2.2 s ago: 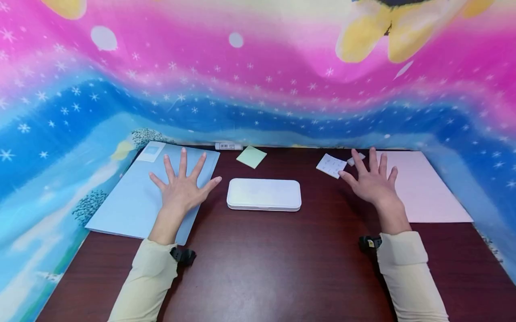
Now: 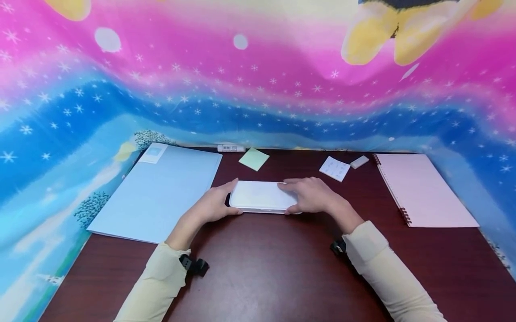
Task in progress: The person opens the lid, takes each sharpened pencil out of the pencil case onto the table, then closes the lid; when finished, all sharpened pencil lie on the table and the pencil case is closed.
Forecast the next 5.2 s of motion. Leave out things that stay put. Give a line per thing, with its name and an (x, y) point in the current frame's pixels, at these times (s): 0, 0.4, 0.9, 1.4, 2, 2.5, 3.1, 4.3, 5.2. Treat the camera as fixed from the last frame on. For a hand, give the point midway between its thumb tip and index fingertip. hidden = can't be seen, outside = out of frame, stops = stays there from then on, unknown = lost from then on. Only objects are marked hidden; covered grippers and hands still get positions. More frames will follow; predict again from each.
white pencil case: (264, 197) (263, 197) (266, 195) (266, 191) (267, 183) stops
right hand: (277, 199) (276, 198) (278, 194) (278, 177) (283, 153) (290, 166) (284, 167) (290, 178) (283, 195)

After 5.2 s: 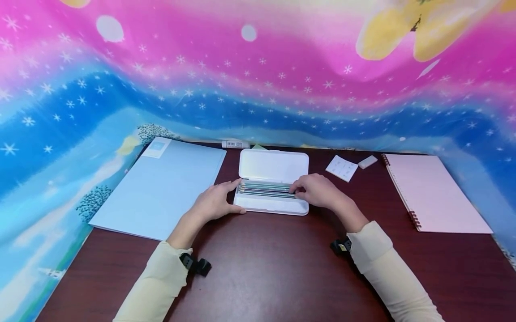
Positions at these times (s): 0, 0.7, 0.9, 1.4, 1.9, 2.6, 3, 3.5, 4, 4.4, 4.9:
teal pencil: (272, 192) (289, 187) (305, 184) (330, 184) (343, 185) (355, 185) (350, 189) stops
right hand: (288, 194) (306, 186) (318, 184) (344, 182) (358, 184) (366, 187) (362, 187) (359, 189) (359, 185) (342, 174) (295, 186)

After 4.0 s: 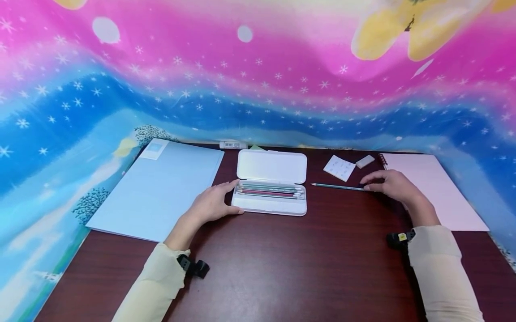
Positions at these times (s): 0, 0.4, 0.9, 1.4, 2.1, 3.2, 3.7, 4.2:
teal pencil: hidden hidden hidden (270, 189) (273, 191) (306, 183) (326, 182) (342, 183)
right hand: (357, 184) (339, 174) (292, 186) (283, 190) (285, 188) (323, 182) (344, 182) (357, 184)

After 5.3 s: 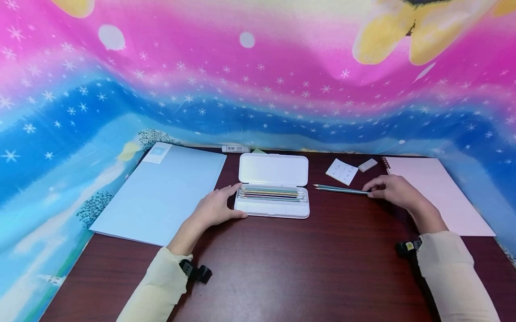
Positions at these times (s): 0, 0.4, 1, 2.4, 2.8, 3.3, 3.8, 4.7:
teal pencil: hidden hidden hidden hidden (271, 195) (273, 191) (300, 184) (341, 186)
right hand: (361, 192) (360, 190) (359, 190) (285, 199) (285, 200) (290, 193) (313, 186) (355, 189)

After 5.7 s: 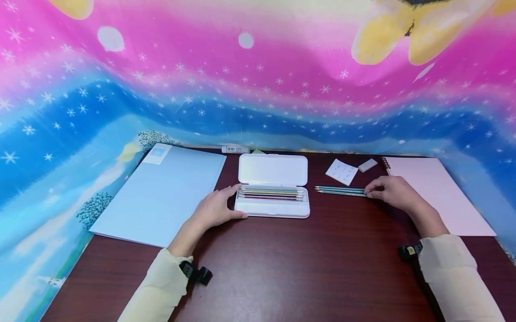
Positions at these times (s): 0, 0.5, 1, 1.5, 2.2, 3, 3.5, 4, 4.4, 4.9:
yellow pencil: (271, 192) (271, 192) (271, 192) (271, 192) (271, 192) (269, 191) (275, 190) (302, 174) (317, 179) (339, 183)
right hand: (362, 193) (359, 193) (339, 185) (303, 188) (289, 200) (288, 200) (289, 194) (316, 180) (333, 180) (352, 185)

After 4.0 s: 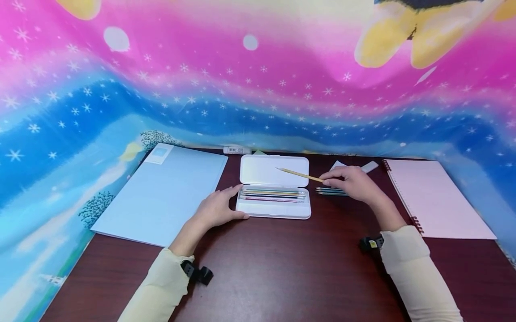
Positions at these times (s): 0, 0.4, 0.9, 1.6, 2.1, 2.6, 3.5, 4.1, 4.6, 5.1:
yellow pencil: (304, 175) (320, 180) (341, 185) (346, 197) (345, 198) (357, 196) stops
right hand: (318, 181) (334, 182) (353, 186) (361, 197) (359, 198) (358, 196) (298, 192) (287, 202) (288, 202) (295, 193)

